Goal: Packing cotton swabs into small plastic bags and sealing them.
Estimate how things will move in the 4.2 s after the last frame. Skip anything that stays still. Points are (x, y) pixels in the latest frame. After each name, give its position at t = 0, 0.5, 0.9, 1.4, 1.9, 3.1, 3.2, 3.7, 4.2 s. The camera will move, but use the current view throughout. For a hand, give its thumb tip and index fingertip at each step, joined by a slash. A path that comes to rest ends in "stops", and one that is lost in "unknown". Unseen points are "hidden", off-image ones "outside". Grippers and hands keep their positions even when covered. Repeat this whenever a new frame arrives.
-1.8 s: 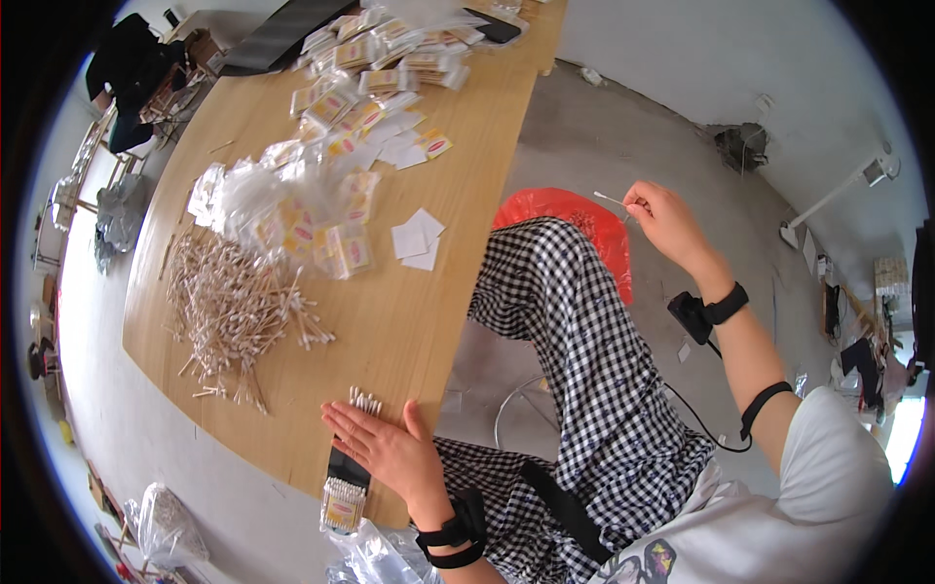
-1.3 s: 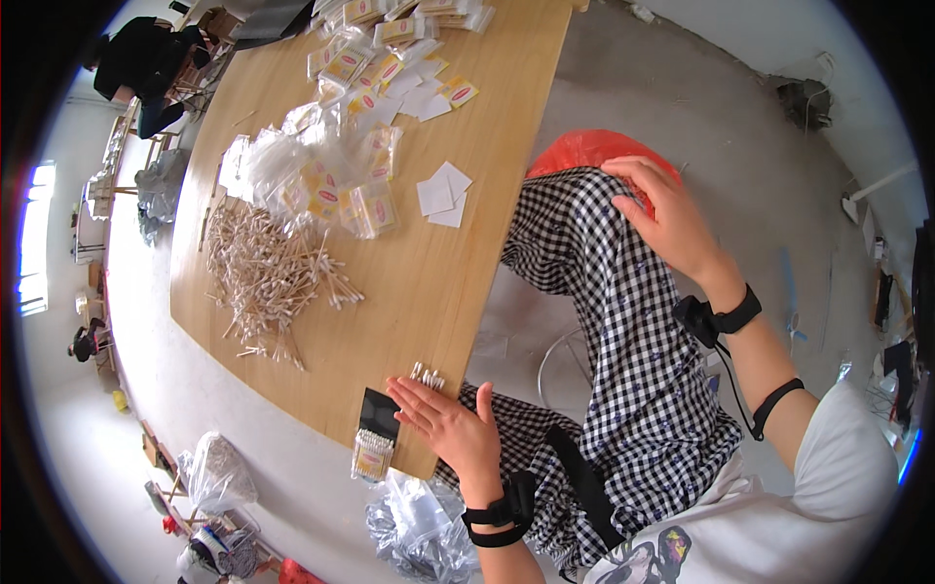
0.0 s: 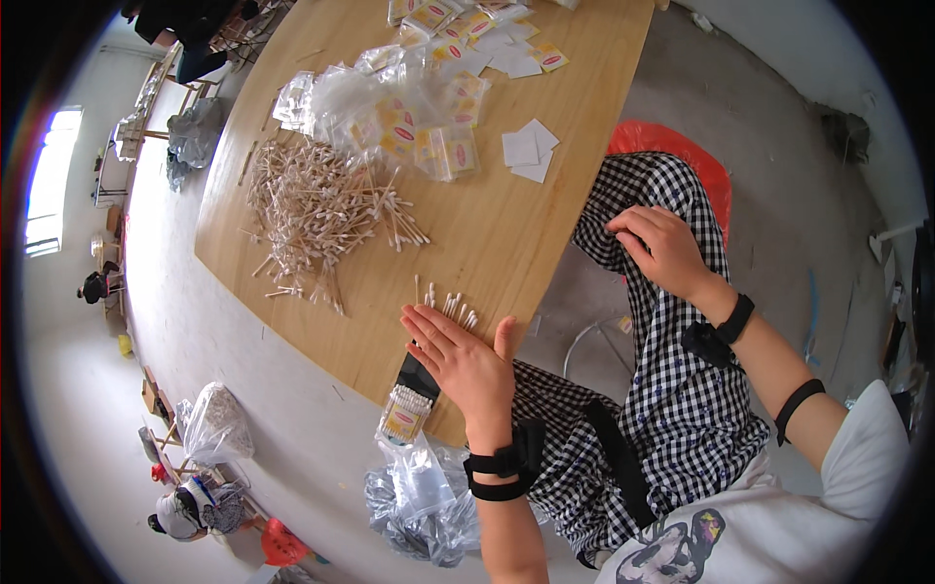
row of cotton swabs: (444, 311) (447, 316) (460, 314) (459, 316) (450, 317) (451, 325) (448, 329) (460, 328) (460, 328)
left hand: (511, 316)/(421, 306) (510, 329)/(420, 321) (526, 318)/(435, 308) (527, 314)/(430, 312) (507, 322)/(419, 319) (403, 385)/(387, 347) (398, 389)/(384, 350) (399, 391)/(386, 344) (404, 365)/(381, 349)
right hand: (622, 234)/(620, 229) (606, 240)/(602, 234) (466, 297)/(458, 290) (472, 296)/(471, 285) (593, 198)/(587, 190) (444, 284)/(431, 261) (442, 291)/(426, 270) (453, 272)/(438, 253) (418, 226)/(422, 204)

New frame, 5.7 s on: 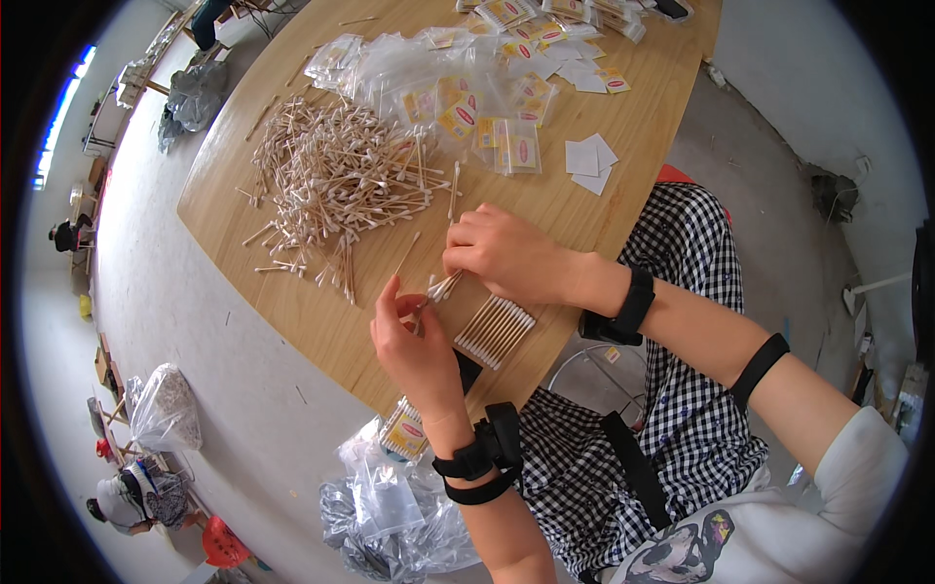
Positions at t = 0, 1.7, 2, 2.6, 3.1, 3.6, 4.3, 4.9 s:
small bunch of cotton swabs: (444, 285) (462, 295) (462, 294) (460, 293) (461, 284) (449, 282) (456, 304) (478, 302)
left hand: (424, 307)/(401, 281) (529, 315)/(442, 295) (530, 311)/(441, 294) unknown
right hand: (476, 269)/(459, 270) (480, 288)/(458, 282) (477, 292)/(466, 287) (471, 286)/(465, 279) (485, 275)/(475, 269) (474, 278)/(470, 272) (481, 281)/(475, 279) (529, 290)/(519, 275)

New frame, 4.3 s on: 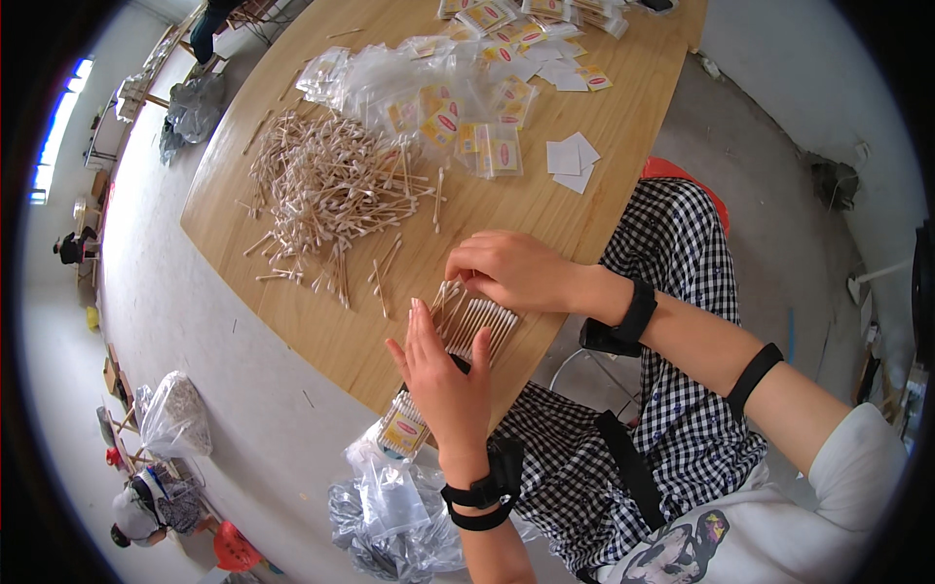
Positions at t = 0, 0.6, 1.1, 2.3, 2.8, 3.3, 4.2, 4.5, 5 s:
small bunch of cotton swabs: (446, 305) (467, 303) hidden hidden hidden hidden hidden hidden hidden
left hand: (492, 331)/(422, 303) (554, 338)/(455, 315) unknown
right hand: (470, 282)/(464, 280) (516, 289)/(506, 276) (511, 298)/(505, 286) (468, 277)/(446, 268) (482, 294)/(484, 293) (496, 292)/(487, 283) (745, 195)/(738, 188) (535, 284)/(535, 276) (482, 305)/(481, 294)

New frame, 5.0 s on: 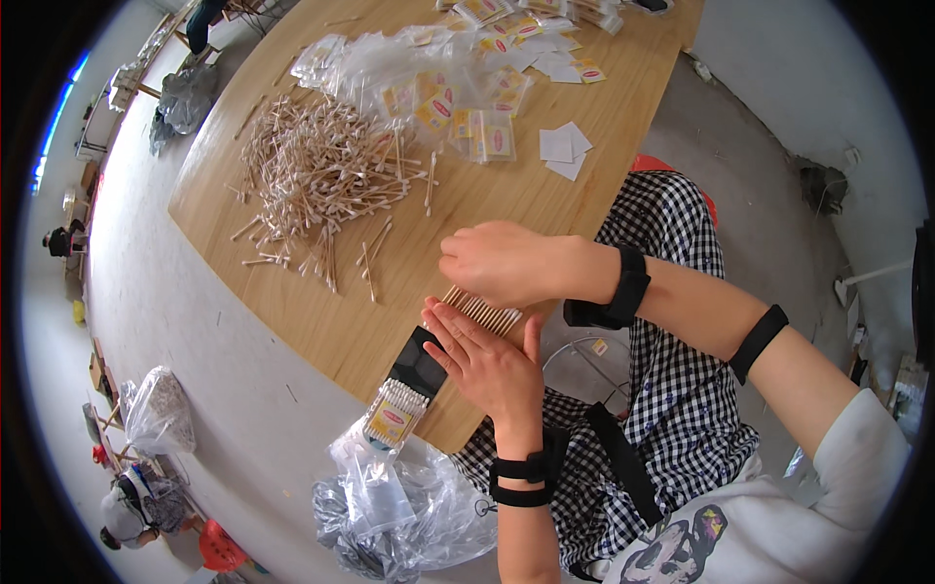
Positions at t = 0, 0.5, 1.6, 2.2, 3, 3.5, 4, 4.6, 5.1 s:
right hand: (473, 291)/(473, 279) (712, 178)/(713, 175) (490, 255)/(454, 240) (496, 260)/(454, 245) (530, 303)/(533, 314) (525, 299)/(526, 311) (525, 292)/(518, 305) (522, 289)/(515, 300) (496, 281)/(505, 288)

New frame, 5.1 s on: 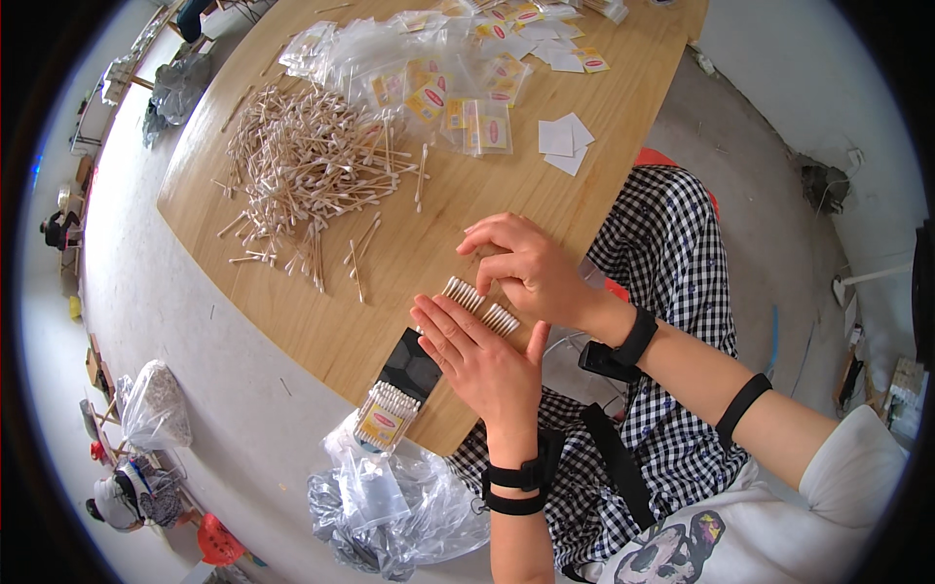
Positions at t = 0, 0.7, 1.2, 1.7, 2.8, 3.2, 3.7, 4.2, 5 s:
row of cotton swabs: (479, 308) (481, 307) (481, 313) (482, 318) (430, 368) (433, 369) (431, 368) (420, 373) hidden
small bunch of cotton swabs: hidden hidden (452, 290) (422, 279) (428, 263) stops
right hand: (489, 280)/(498, 288) (488, 280)/(491, 287) (482, 286)/(486, 286) (448, 259)/(446, 255) (406, 347)/(370, 319) (410, 343)/(370, 318) (408, 346)/(371, 315) (400, 348)/(366, 320) (361, 399)/(322, 374)

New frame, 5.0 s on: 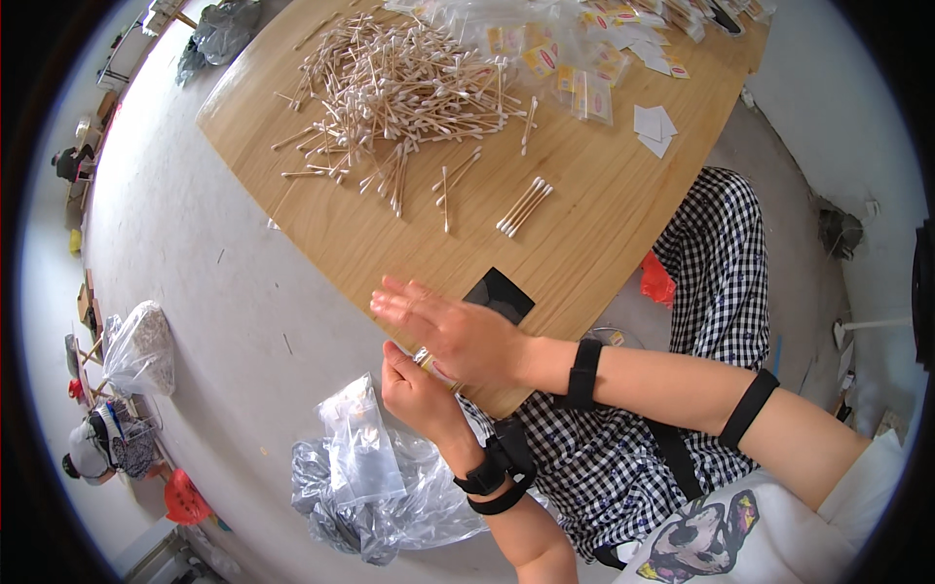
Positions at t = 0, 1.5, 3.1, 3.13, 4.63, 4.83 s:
small plastic bag with yellow label: (435, 368) (496, 397) (554, 318) (555, 319) (538, 311) (533, 316)
left hand: (388, 345)/(420, 355) (477, 398)/(465, 392) (535, 320)/(527, 297) (539, 321)/(530, 299) (538, 318)/(530, 302) (528, 319)/(523, 298)
right hand: (412, 346)/(375, 309) (561, 383)/(504, 360) (581, 290)/(538, 301) (581, 289)/(538, 302) (560, 303)/(556, 300) (557, 303)/(552, 298)

